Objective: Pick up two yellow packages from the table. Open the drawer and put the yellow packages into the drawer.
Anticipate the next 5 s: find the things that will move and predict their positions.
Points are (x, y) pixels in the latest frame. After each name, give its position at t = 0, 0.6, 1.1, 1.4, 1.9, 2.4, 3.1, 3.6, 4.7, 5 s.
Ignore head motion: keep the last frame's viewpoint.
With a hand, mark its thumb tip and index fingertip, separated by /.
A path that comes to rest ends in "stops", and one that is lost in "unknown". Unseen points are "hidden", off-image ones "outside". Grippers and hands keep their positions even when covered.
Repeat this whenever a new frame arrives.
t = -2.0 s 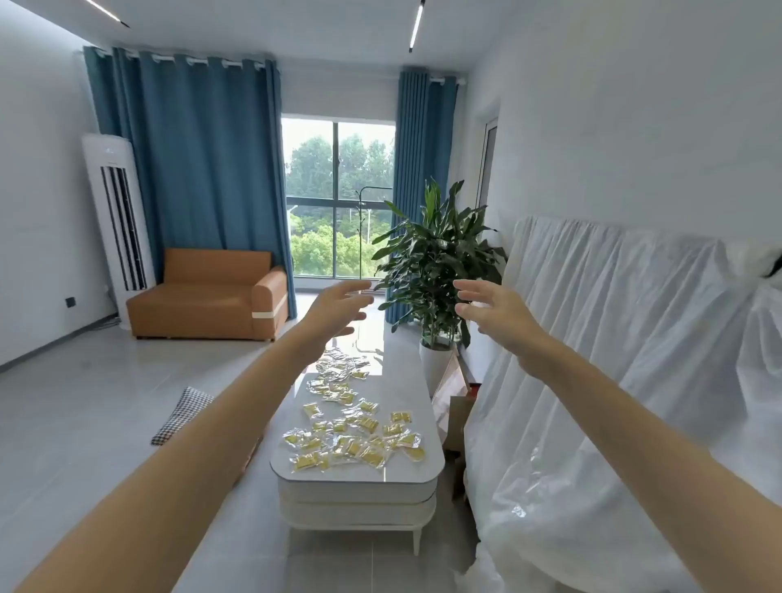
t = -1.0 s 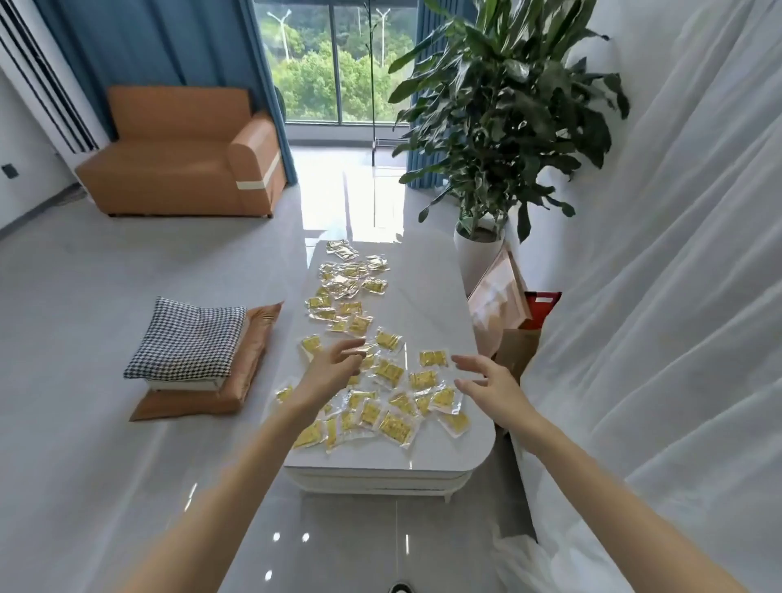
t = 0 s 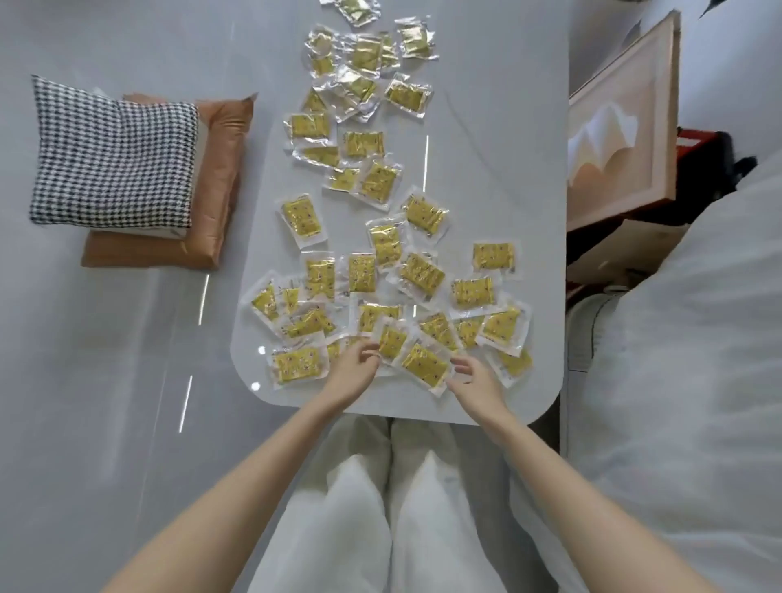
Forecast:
yellow package in clear wrapper: (391, 341) (391, 341) (394, 341) (389, 339) (367, 332) (371, 338) (348, 329) (188, 390) outside outside
yellow package in clear wrapper: (425, 364) (425, 364) (423, 363) (425, 359) (430, 336) (428, 345) (433, 310) (275, 326) outside outside
left hand: (375, 356)/(380, 344) (386, 341)/(373, 323) (389, 344)/(381, 340) (378, 337)/(377, 337) (354, 318)/(345, 316) (356, 321)/(353, 322) (310, 306)/(326, 303) (185, 373)/(126, 334) outside outside
right hand: (451, 377)/(448, 357) (426, 372)/(439, 332) (430, 374)/(442, 357) (431, 362)/(434, 365) (432, 344)/(451, 333) (420, 349)/(452, 329) (438, 309)/(439, 308) (271, 321)/(295, 270) outside outside

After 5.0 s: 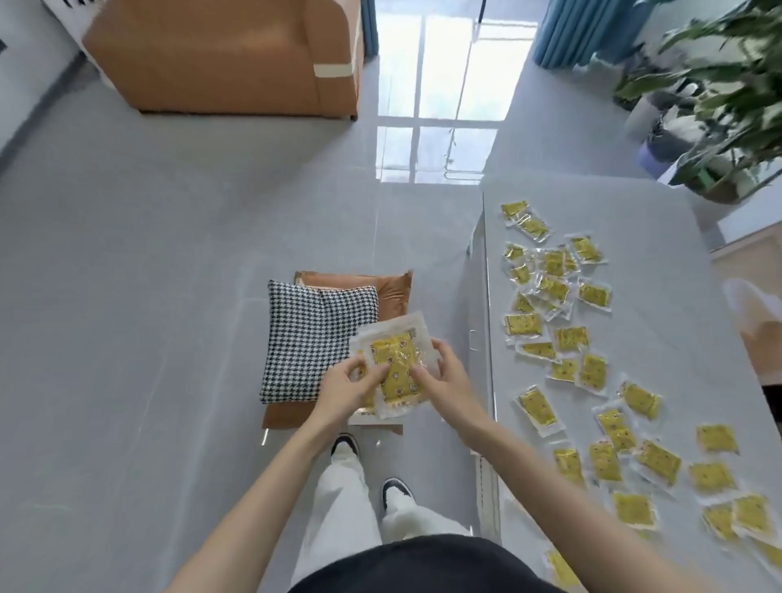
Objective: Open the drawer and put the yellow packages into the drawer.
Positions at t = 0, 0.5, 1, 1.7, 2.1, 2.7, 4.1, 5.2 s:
yellow package in clear wrapper: (364, 377) hidden hidden hidden hidden hidden (456, 366) (457, 379)
yellow package in clear wrapper: (397, 363) (419, 291) (442, 280) (423, 309) (410, 306) (412, 300) (464, 398) (470, 407)
white drawer with gray wood bottom: (479, 336) (479, 336) (479, 336) (479, 340) (466, 333) (453, 332) stops
left hand: (389, 365)/(390, 365) (420, 286)/(415, 297) (441, 278)/(442, 278) (423, 306)/(423, 305) (408, 303)/(410, 302) (411, 298)/(412, 299) (449, 357)/(469, 367) (436, 378)/(471, 374)
right hand: (410, 364)/(414, 343) (441, 290)/(446, 282) (469, 321)/(473, 315) (448, 348)/(466, 340) (407, 338)/(434, 333) (420, 362)/(440, 346) (461, 407)/(458, 408) (445, 409)/(470, 393)

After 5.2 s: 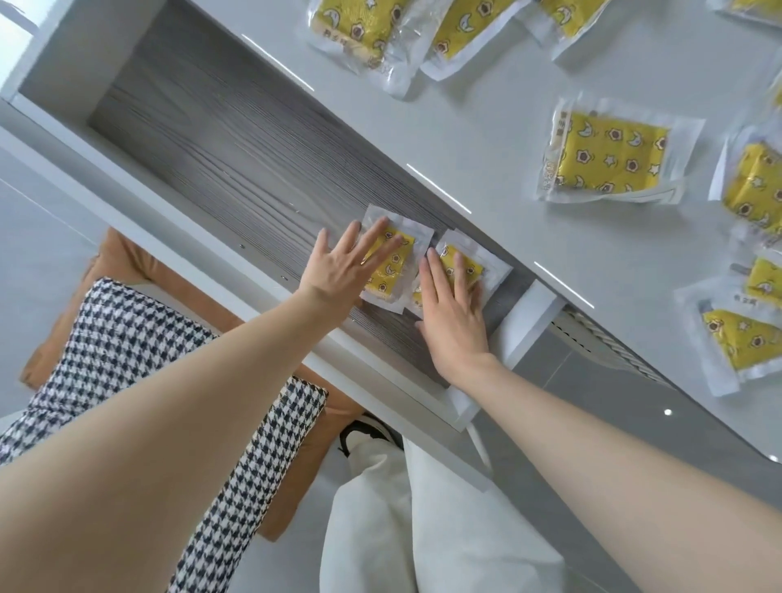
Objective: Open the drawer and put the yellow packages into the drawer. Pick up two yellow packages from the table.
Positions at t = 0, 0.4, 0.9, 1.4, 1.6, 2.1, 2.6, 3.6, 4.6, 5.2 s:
yellow package in clear wrapper: (389, 259) (427, 236) (433, 252) stops
yellow package in clear wrapper: (455, 274) (486, 274) (480, 288) (477, 294) stops
left hand: (360, 300)/(399, 228) (397, 275)/(436, 211) (398, 282)/(434, 227) (388, 404)/(440, 268) unknown
right hand: (427, 319)/(431, 255) (453, 309)/(466, 258) (460, 335)/(463, 284) (654, 527)/(590, 392) unknown

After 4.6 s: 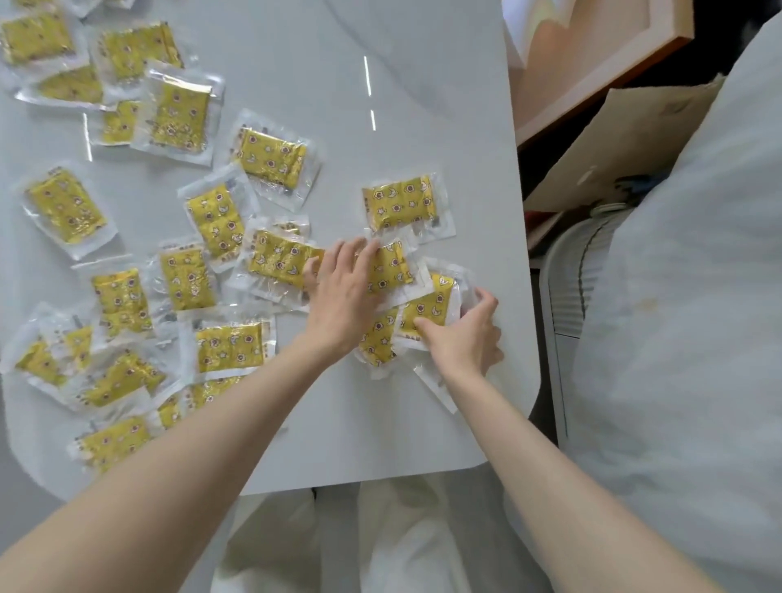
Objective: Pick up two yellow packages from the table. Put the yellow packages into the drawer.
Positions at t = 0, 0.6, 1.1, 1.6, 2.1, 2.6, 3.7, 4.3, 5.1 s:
yellow package in clear wrapper: (389, 267) (380, 276) (373, 289) (290, 273) (264, 281) (206, 311) hidden hidden outside
yellow package in clear wrapper: (428, 303) (443, 298) (394, 289) hidden hidden hidden hidden hidden hidden
yellow package in clear wrapper: (401, 203) (401, 203) (401, 203) (385, 205) (378, 219) (345, 246) outside outside outside
left hand: (380, 288)/(373, 232) (376, 271)/(374, 270) (368, 295)/(363, 286) (284, 271)/(276, 262) (262, 280)/(251, 276) (197, 311)/(185, 301) unknown
right hand: (417, 315)/(473, 291) (457, 308)/(458, 299) (396, 292)/(409, 297) (355, 235)/(366, 198) (357, 240)/(414, 191) (331, 267)/(353, 264) unknown

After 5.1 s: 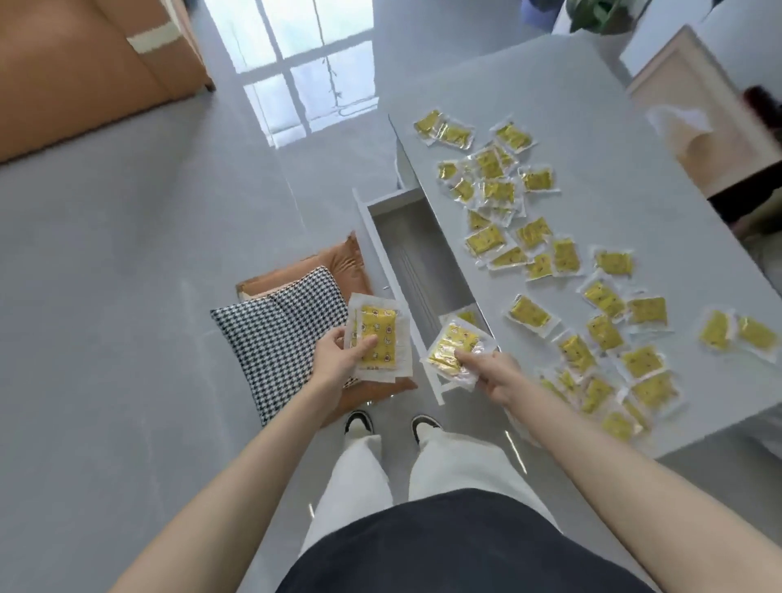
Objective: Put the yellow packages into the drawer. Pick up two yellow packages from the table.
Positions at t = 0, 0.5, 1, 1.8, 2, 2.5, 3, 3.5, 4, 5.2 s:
yellow package in clear wrapper: (378, 337) (413, 305) (446, 305) (451, 302) stops
yellow package in clear wrapper: (455, 348) (461, 356) (462, 341) (465, 324) (467, 324) (466, 325) stops
left hand: (376, 337)/(366, 331) (414, 304)/(403, 298) (448, 302)/(438, 292) (441, 305)/(438, 284) (424, 317)/(449, 290) (434, 302)/(460, 286) (435, 297)/(452, 290) (425, 294)/(442, 275) (519, 368)/(546, 337) outside
right hand: (449, 360)/(457, 357) (451, 364)/(458, 365) (456, 341)/(468, 353) (455, 341)/(472, 332) (447, 347)/(453, 319) (453, 349)/(466, 317) (449, 339)/(458, 320) (451, 337)/(458, 316) (595, 431)/(607, 396) outside

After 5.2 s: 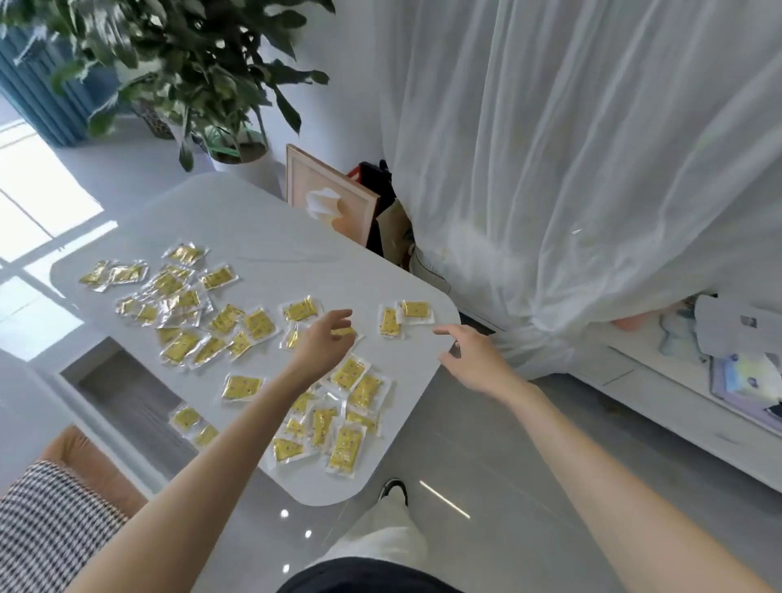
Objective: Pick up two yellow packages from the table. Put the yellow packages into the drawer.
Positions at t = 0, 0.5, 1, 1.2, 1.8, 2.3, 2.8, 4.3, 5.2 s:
pair of yellow packages in clear wrappers: (415, 311) (415, 311) (415, 311) (415, 311) (414, 315) (391, 324) (390, 328) (356, 388) (106, 585)
yellow package in clear wrapper: (348, 372) (348, 372) (348, 372) (348, 372) (348, 372) (348, 372) (350, 371) (347, 478) outside
left hand: (350, 332)/(349, 308) (390, 300)/(386, 289) (391, 296)/(382, 292) (387, 317)/(379, 315) (390, 337)/(381, 335) (360, 362)/(344, 357) (359, 368)/(337, 367) (340, 481)/(332, 489) outside
right hand: (442, 349)/(433, 326) (452, 294)/(438, 283) (434, 276)/(427, 271) (425, 292)/(421, 286) (416, 318)/(417, 308) (394, 312)/(384, 313) (398, 327)/(390, 321) (355, 392)/(350, 392) outside/(96, 581)

